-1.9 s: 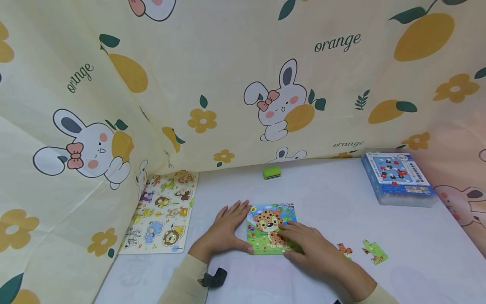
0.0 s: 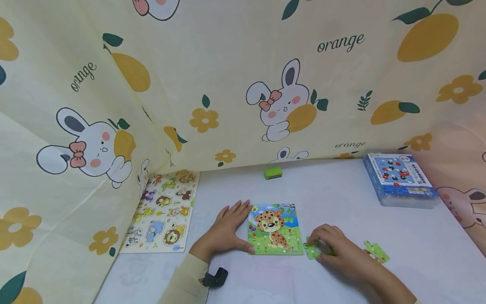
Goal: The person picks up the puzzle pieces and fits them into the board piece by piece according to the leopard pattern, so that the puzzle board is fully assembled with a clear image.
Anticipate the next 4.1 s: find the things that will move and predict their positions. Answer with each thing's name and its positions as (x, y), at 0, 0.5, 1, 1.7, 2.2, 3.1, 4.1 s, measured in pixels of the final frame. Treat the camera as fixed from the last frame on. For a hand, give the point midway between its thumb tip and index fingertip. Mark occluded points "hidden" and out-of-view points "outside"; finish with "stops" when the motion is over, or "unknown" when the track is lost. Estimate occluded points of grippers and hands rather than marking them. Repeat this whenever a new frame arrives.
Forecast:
green grass puzzle piece: (313, 250) (309, 248) (301, 248) (280, 239) (261, 240) stops
right hand: (314, 252) (316, 248) (306, 241) (285, 232) (266, 233) (265, 238) (268, 241)

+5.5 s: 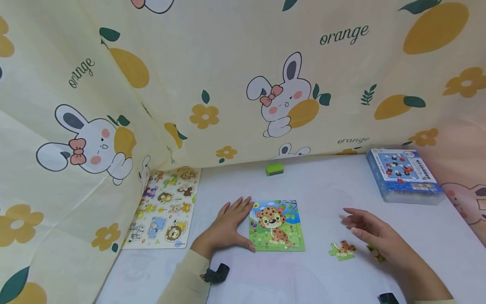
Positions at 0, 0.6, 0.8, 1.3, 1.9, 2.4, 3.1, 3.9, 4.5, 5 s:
leopard body puzzle piece: (342, 250) (341, 248) (339, 246) (318, 240) (298, 236) (284, 236) (279, 238) stops
right hand: (351, 218) (342, 249) (339, 246) (319, 236) (303, 235) (286, 236) (279, 236) (279, 240) (291, 233) (334, 217)

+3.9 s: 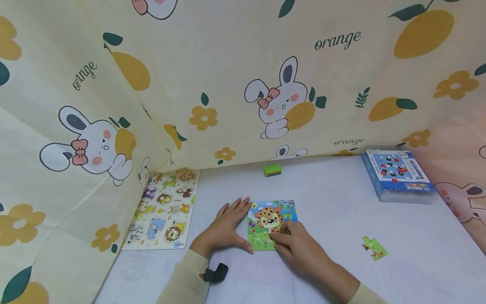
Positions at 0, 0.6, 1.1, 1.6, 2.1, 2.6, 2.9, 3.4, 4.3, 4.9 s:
green puzzle piece with leopard tail: (374, 248) (374, 248) (374, 248) (374, 248) (374, 248) (375, 245) (371, 243) (338, 243) (306, 234) hidden
right hand: (277, 239) (289, 232) (331, 216) (374, 206) (376, 239) (379, 246) (373, 237) (344, 236) (311, 224) unknown

